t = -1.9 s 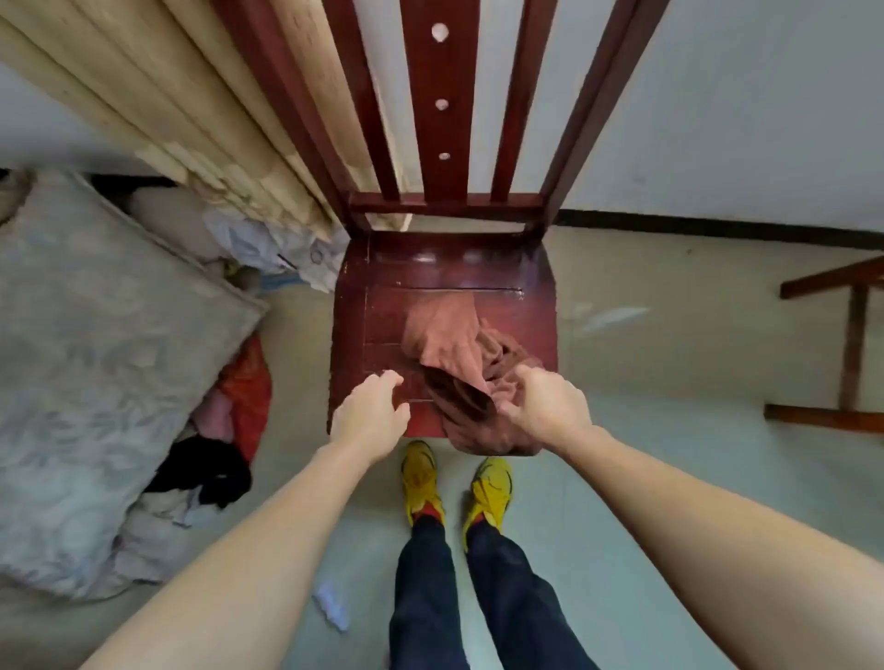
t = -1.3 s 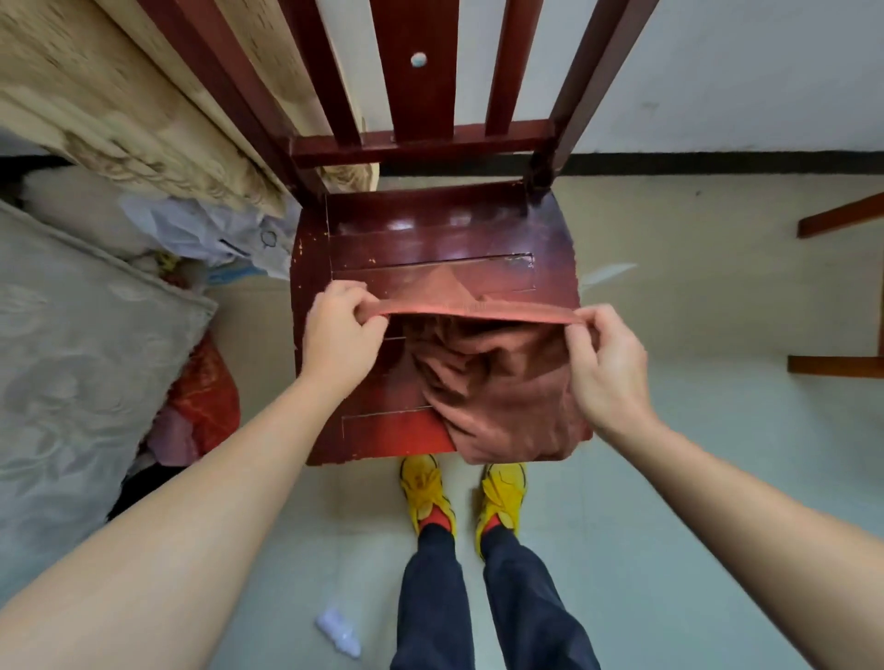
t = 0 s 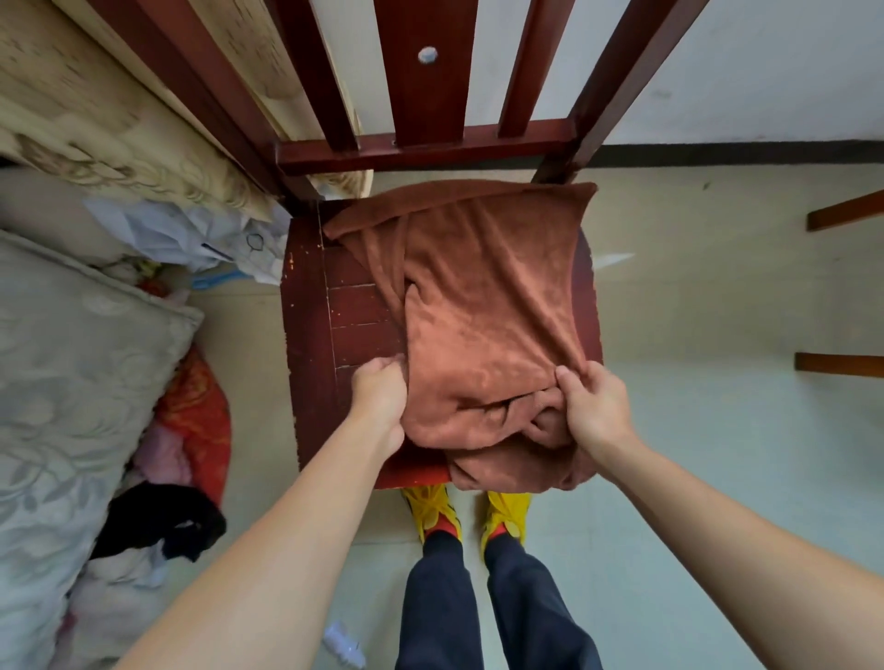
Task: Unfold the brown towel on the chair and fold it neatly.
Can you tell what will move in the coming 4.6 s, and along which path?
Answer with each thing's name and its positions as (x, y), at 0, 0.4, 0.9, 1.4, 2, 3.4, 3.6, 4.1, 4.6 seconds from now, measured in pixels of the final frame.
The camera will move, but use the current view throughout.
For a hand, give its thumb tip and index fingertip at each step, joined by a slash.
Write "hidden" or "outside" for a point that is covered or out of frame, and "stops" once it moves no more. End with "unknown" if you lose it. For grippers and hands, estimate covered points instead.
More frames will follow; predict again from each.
brown towel: (490, 329) (477, 343) (452, 356) (446, 344) (444, 329) (444, 377) (446, 393) (441, 342) (437, 335)
left hand: (406, 359)/(416, 363) (392, 330)/(382, 353) (327, 355)/(302, 356) (311, 239)/(309, 258) (365, 427)/(368, 413) (323, 486)/(330, 480) (314, 513)/(325, 498) (314, 338)/(300, 313) (383, 500)/(373, 506)
right hand: (562, 368)/(564, 386) (540, 368)/(556, 370) (550, 370)/(561, 375) (542, 253)/(553, 261) (543, 401)/(562, 400) (590, 490)/(574, 502) (584, 504)/(583, 531) (563, 306)/(556, 302) (565, 469)/(581, 476)

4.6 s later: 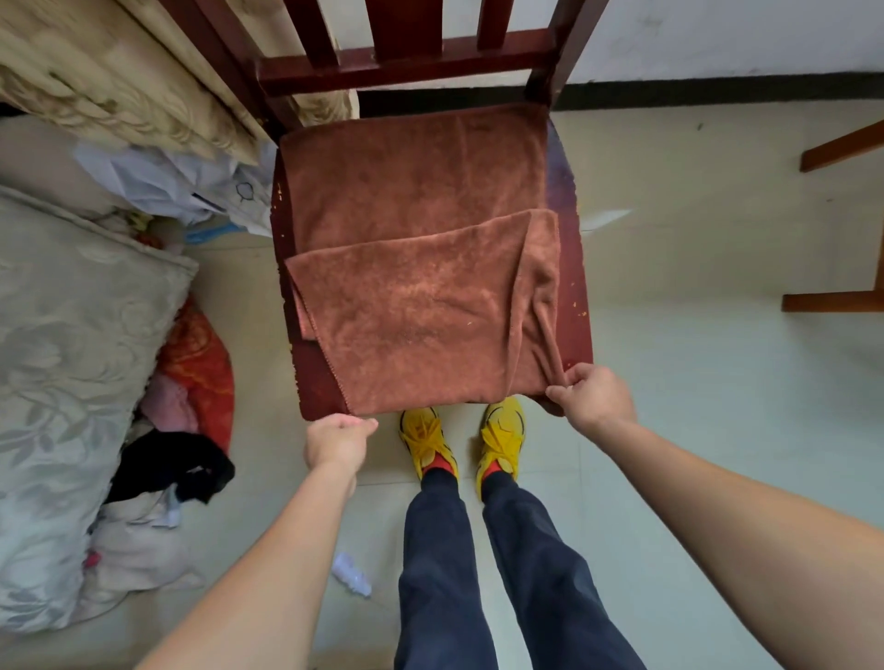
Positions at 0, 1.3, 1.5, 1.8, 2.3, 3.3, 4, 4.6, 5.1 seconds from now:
brown towel: (425, 263) (450, 479) (461, 516) (461, 497) (455, 329) (423, 253) (426, 251) (433, 252) (436, 277)
left hand: (378, 420)/(370, 426) (336, 669)/(334, 669) outside (288, 616)/(284, 640) (269, 370)/(251, 316) (277, 138)/(283, 150) (304, 287)/(286, 292) (340, 376)/(325, 371) (339, 409)/(336, 424)
right hand: (550, 389)/(565, 395) (630, 612)/(646, 637) (650, 656)/outside (664, 566)/(669, 553) (640, 286)/(633, 271) (545, 111)/(542, 132) (541, 285)/(554, 299) (567, 308)/(574, 337) (569, 337)/(579, 355)

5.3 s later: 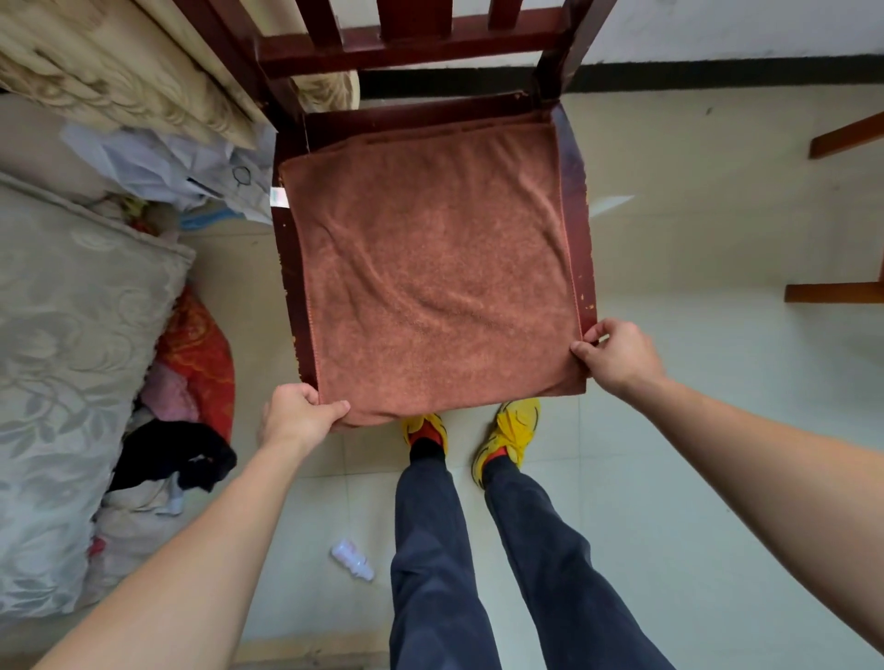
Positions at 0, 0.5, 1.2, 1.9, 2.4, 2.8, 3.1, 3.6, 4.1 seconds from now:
brown towel: (439, 272) (436, 268) (434, 250) (440, 250) (439, 255) (438, 255) (437, 249) (441, 251) (447, 262)
left hand: (347, 401)/(316, 413) (324, 176)/(298, 158) (274, 134)/(265, 141) (307, 167)/(301, 163) (301, 149)/(286, 155) (271, 140)/(269, 133) (356, 192)/(365, 183) (333, 349)/(314, 346) (348, 404)/(338, 420)
right hand: (573, 344)/(588, 349) (515, 151)/(545, 122) (556, 86)/(562, 93) (539, 114)/(555, 114) (525, 117)/(536, 108) (540, 110)/(557, 100) (495, 177)/(490, 168) (567, 294)/(580, 297) (583, 354)/(602, 373)

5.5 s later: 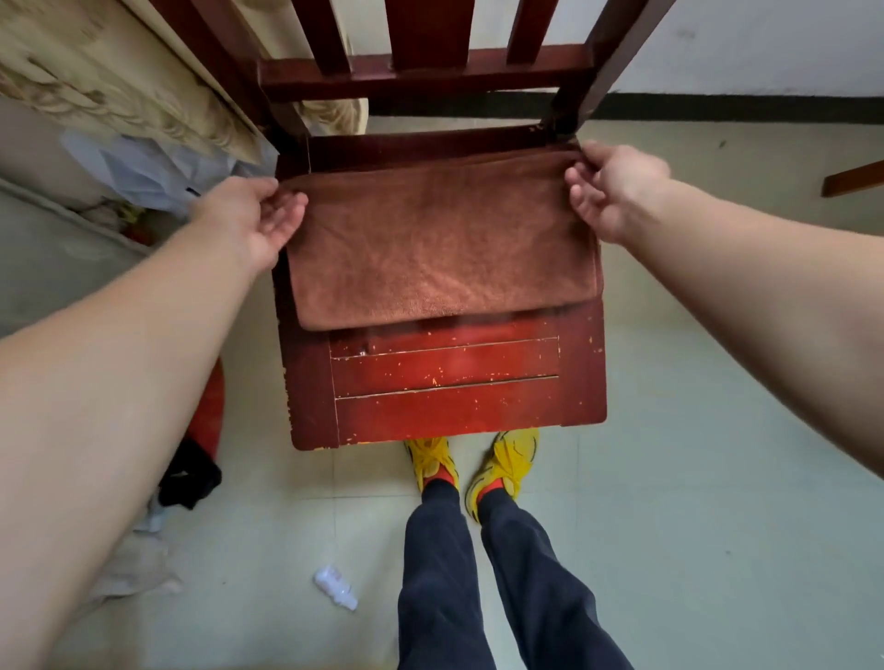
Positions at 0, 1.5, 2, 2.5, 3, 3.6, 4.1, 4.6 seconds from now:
brown towel: (442, 242) (433, 241) (438, 246) (465, 259) (425, 256) (416, 253) (430, 283) (470, 293)
left hand: (273, 188)/(282, 188) (329, 296)/(319, 287) (417, 317)/(414, 316) (403, 308)/(402, 307) (342, 320)/(350, 318) (338, 256)/(349, 254) (415, 375)/(411, 327) (426, 256)/(433, 194)
right hand: (580, 147)/(575, 155) (557, 255)/(571, 250) (562, 263)/(584, 271) (564, 271)/(576, 260) (423, 259)/(456, 241) (449, 258)/(448, 256) (467, 330)/(497, 326) (507, 334)/(555, 290)

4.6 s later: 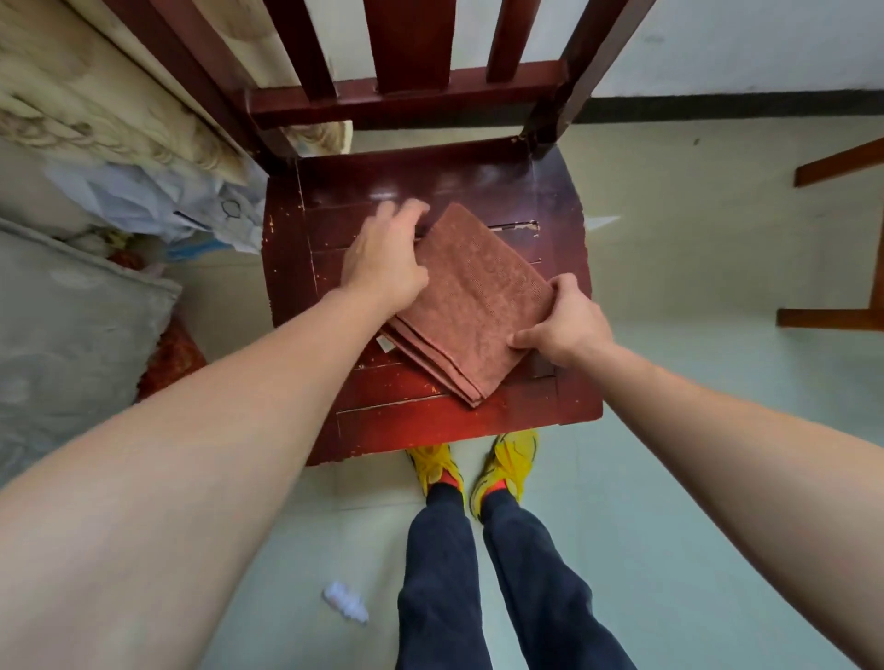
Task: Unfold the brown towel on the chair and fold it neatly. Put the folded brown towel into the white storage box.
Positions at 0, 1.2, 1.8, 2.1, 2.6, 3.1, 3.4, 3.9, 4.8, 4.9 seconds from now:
brown towel: (464, 301) (470, 369) (523, 442) (862, 616) hidden hidden hidden hidden hidden hidden
left hand: (420, 269)/(423, 208) (418, 366)/(433, 296) (437, 454)/(449, 425) (730, 604)/(755, 551) unknown
right hand: (502, 339)/(546, 294) (505, 396)/(524, 350) (577, 469)/(592, 437) outside unknown

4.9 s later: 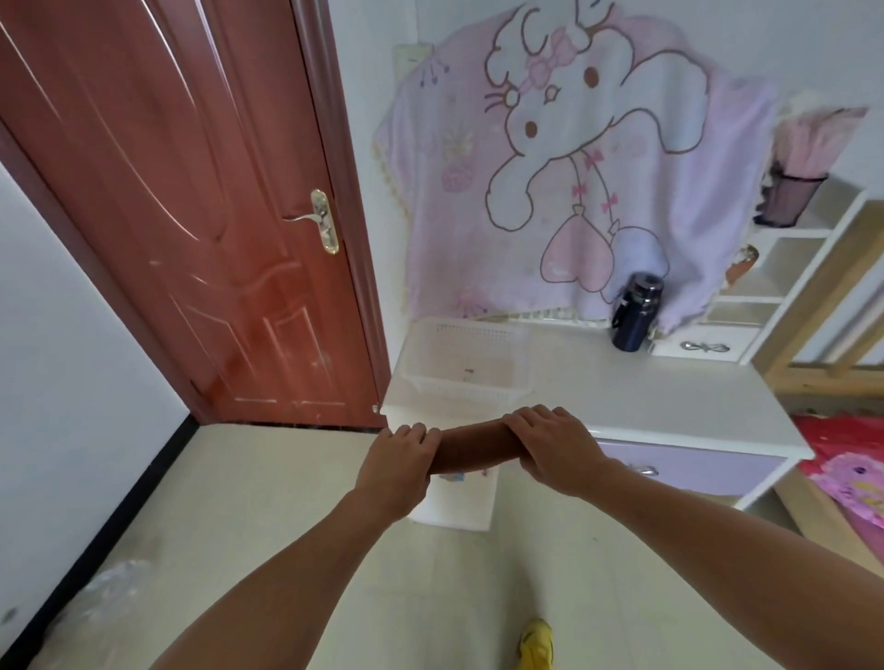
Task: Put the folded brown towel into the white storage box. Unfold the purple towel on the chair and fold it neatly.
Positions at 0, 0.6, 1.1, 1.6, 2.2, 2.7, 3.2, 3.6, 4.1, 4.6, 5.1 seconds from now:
brown towel: (474, 446) (458, 330) (439, 338) (432, 344) (435, 344) (437, 352) hidden hidden hidden hidden hidden
left hand: (425, 466)/(433, 434) (442, 362)/(433, 352) (435, 362)/(424, 353) (441, 368)/(438, 378) (445, 368)/(443, 376) (316, 417)/(307, 421) outside outside unknown
right hand: (529, 461)/(515, 432) (480, 327)/(472, 314) (448, 325)/(442, 322) (446, 332)/(443, 330) (452, 340)/(436, 343) (350, 356)/(339, 364) outside outside unknown

